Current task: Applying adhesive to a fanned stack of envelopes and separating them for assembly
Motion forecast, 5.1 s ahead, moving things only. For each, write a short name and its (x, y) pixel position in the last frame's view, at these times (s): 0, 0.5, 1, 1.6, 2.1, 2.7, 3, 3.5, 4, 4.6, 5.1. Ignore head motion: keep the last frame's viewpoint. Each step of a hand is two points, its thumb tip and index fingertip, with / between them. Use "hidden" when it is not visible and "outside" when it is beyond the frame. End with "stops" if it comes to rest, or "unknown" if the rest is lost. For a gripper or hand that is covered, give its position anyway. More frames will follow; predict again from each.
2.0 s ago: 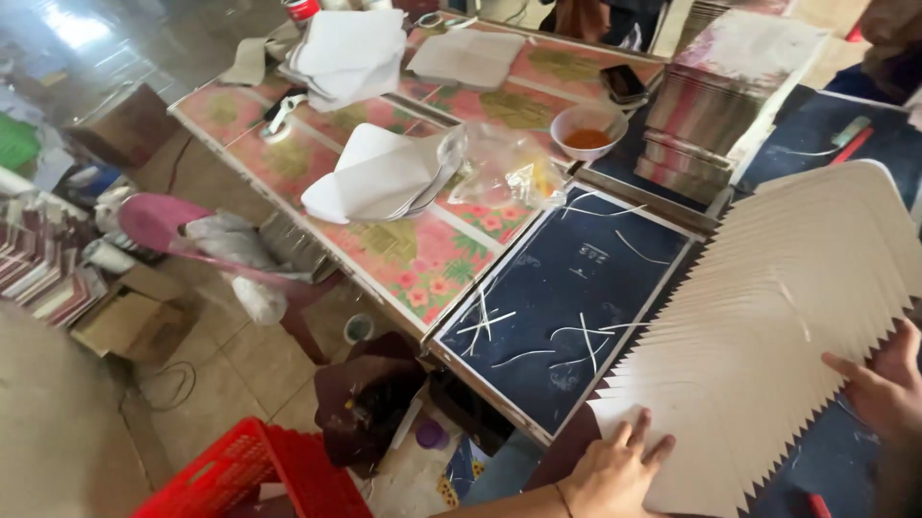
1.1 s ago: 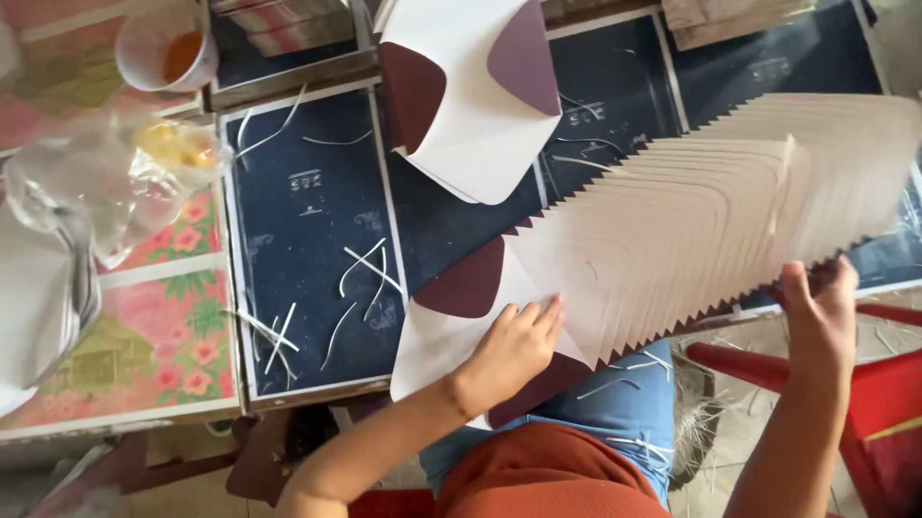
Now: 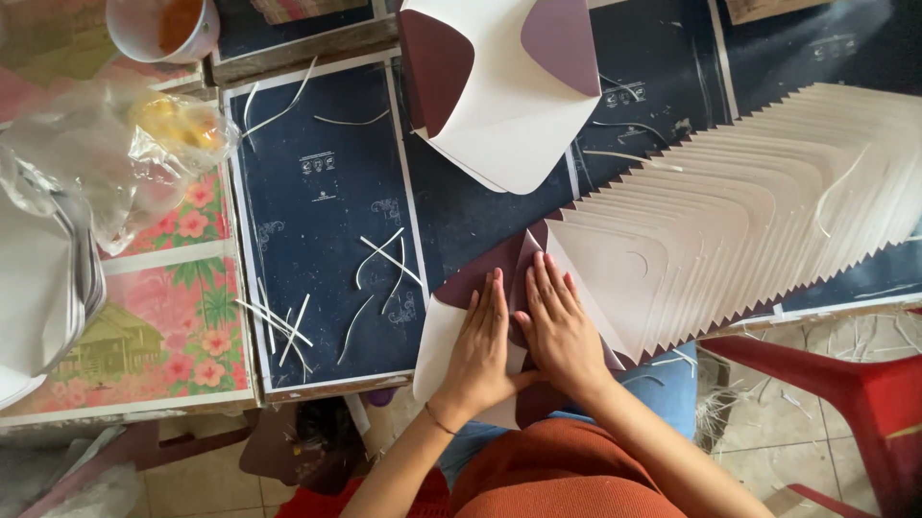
fanned stack of maroon and white envelopes: (648, 252) (664, 253) (655, 255) (658, 256) (664, 255) (663, 257) (660, 260) (664, 264) (655, 258) (657, 258) (663, 266)
straight white paper strip: (632, 158) (632, 158) (632, 158) (632, 158) (632, 158) (628, 151) (677, 155) (819, 166) (819, 166) (734, 167) (842, 153)
left hand: (539, 380)/(502, 280) (567, 275)/(581, 256) (583, 336)/(579, 306) (607, 328)/(599, 301) (559, 360)/(561, 334) (613, 326)/(609, 299) (612, 326)/(613, 304) (614, 322)/(611, 299) (611, 321)/(612, 299) (612, 323)/(609, 299) (610, 330)/(608, 312)
right hand: (515, 312)/(526, 270) (591, 295)/(581, 286) (611, 288)/(591, 265) (678, 261)/(669, 221) (554, 309)/(541, 271) (616, 157)/(631, 152) (839, 210)/(830, 167) (640, 285)/(649, 235) (857, 158)/(863, 139) (720, 159)/(723, 171) outside

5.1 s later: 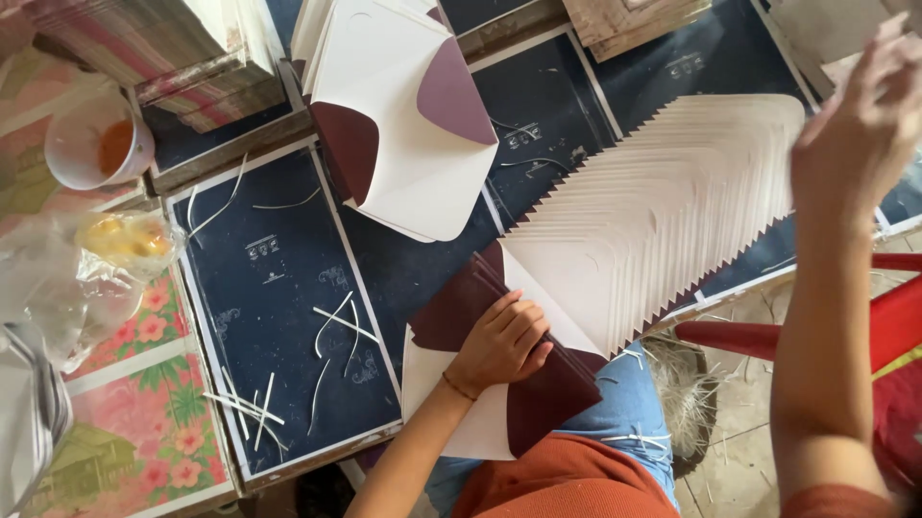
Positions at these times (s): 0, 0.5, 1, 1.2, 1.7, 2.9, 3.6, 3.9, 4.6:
fanned stack of maroon and white envelopes: (583, 273) (579, 262) (582, 262) (584, 264) (584, 263) (585, 260) (586, 258) (587, 256) (592, 249)
straight white paper strip: (705, 145) (784, 118) stops
left hand: (551, 343)/(547, 326) (559, 331)/(551, 312) (551, 346)/(549, 321) (562, 330)/(557, 306) (545, 363)/(543, 334) (569, 335)/(559, 315) (578, 328)/(566, 301) (564, 340)/(561, 316) (567, 348)/(562, 314)
right hand: (845, 86)/(908, 19) (593, 271)/(575, 265) (537, 300)/(519, 275) (636, 246)/(617, 231) (522, 306)/(499, 293) (571, 275)/(546, 242) (613, 256)/(581, 242) (539, 293)/(517, 271) (540, 286)/(524, 258)

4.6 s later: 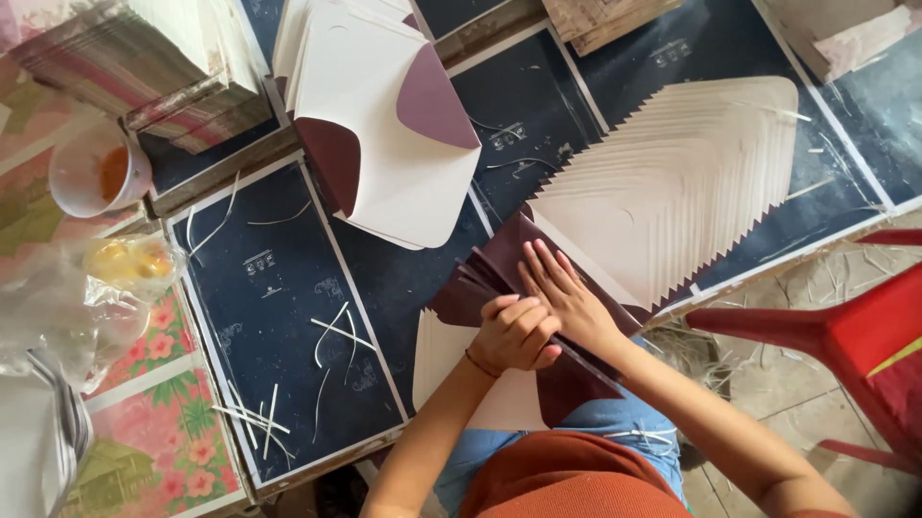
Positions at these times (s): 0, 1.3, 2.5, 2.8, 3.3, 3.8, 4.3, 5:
left hand: (560, 356)/(555, 321) (587, 337)/(580, 299) (615, 298)/(611, 271) (609, 303)/(605, 281) (630, 291)/(618, 265) (592, 341)/(591, 293) (628, 278)/(629, 254) (633, 275)/(632, 251)
right hand: (533, 294)/(515, 267) (587, 250)/(556, 224) (674, 201)/(657, 177) (617, 224)/(585, 199) (696, 187)/(676, 173) (570, 265)/(551, 237) (656, 192)/(637, 186) (699, 165)/(674, 164)

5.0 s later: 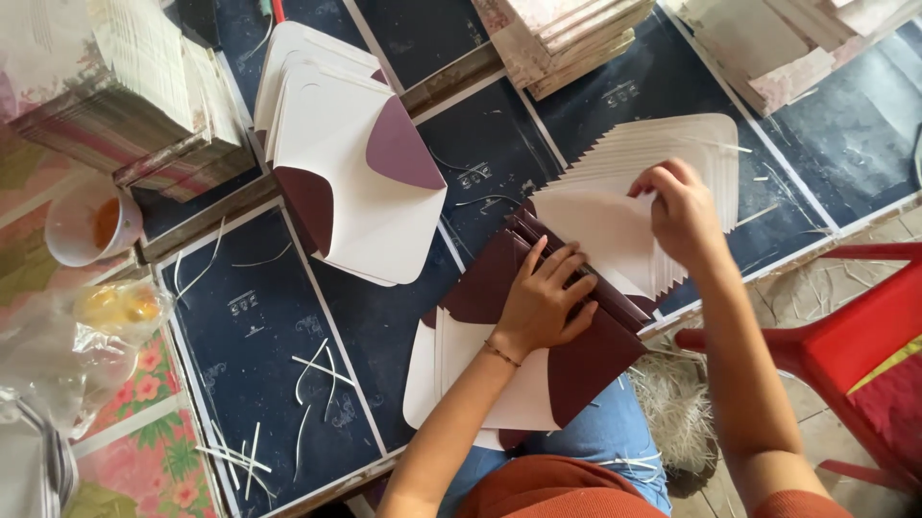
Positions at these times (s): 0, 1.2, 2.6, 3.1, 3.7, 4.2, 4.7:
left hand: (597, 300)/(595, 277) (609, 284)/(608, 258) (610, 291)/(602, 272) (604, 287)/(604, 267) (604, 286)/(602, 269) (586, 330)/(586, 290) (612, 276)/(608, 264)
right hand: (656, 192)/(632, 193) (675, 201)/(654, 196) (622, 220)/(560, 204) (636, 205)/(633, 183) (616, 226)/(615, 229) (555, 273)/(534, 243) (619, 222)/(587, 199)

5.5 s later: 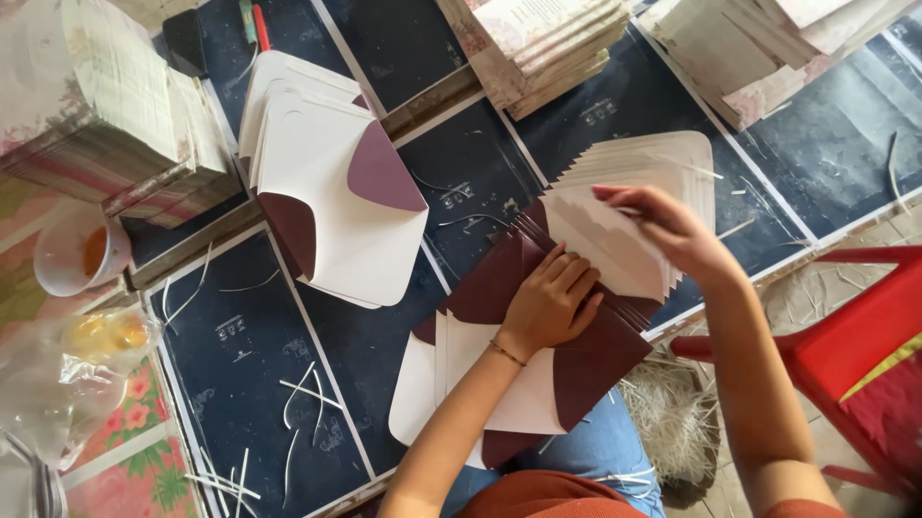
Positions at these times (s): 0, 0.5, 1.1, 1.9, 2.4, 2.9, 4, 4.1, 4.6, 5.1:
left hand: (603, 294)/(597, 275) (602, 297)/(605, 274) (613, 280)/(612, 260) (610, 270)/(602, 255) (600, 282)/(599, 270) (619, 268)/(609, 258) (609, 288)/(599, 269) (623, 271)/(608, 261) (619, 273)/(599, 267) (637, 252)/(630, 240)
right hand: (639, 227)/(606, 204) (576, 261)/(560, 234) (675, 179)/(656, 172) (632, 211)/(596, 197) (556, 256)/(544, 242) (636, 228)/(593, 184) (570, 263)/(543, 241) (595, 238)/(579, 209) (593, 237)/(565, 207) (691, 170)/(670, 160)

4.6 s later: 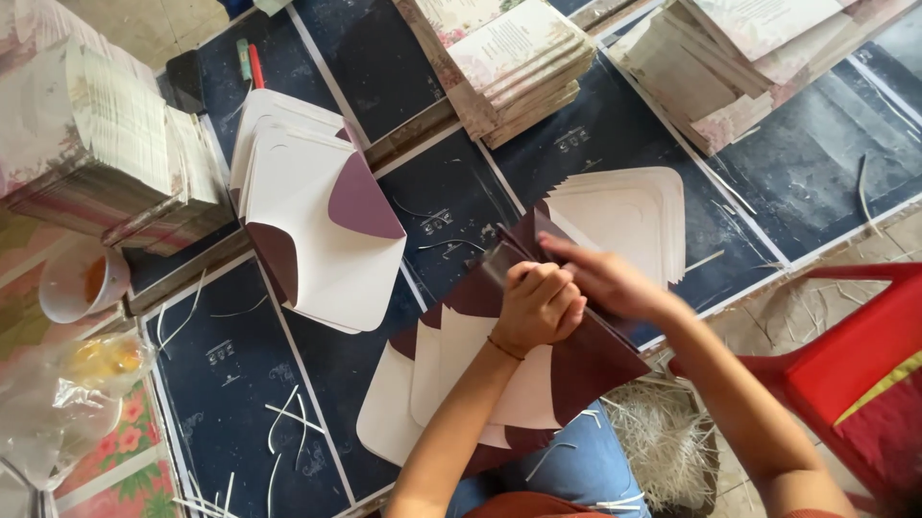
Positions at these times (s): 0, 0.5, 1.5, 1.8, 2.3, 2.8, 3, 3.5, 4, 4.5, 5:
left hand: (586, 303)/(570, 296) (607, 281)/(600, 269) (621, 270)/(606, 260) (584, 296)/(572, 291) (612, 270)/(602, 260) (613, 271)/(601, 264) (613, 271)/(601, 264) (613, 272)/(603, 263) (610, 272)/(604, 261) (613, 271)/(605, 263) (626, 268)/(615, 252)
right hand: (565, 265)/(539, 236) (665, 197)/(644, 188) (662, 187)/(643, 185) (570, 266)/(538, 254) (670, 206)/(659, 198) (648, 202)/(663, 200) (640, 202)/(659, 202) (633, 207)/(649, 203) (627, 213)/(639, 208) (626, 210)/(567, 207) (680, 198)/(664, 190)

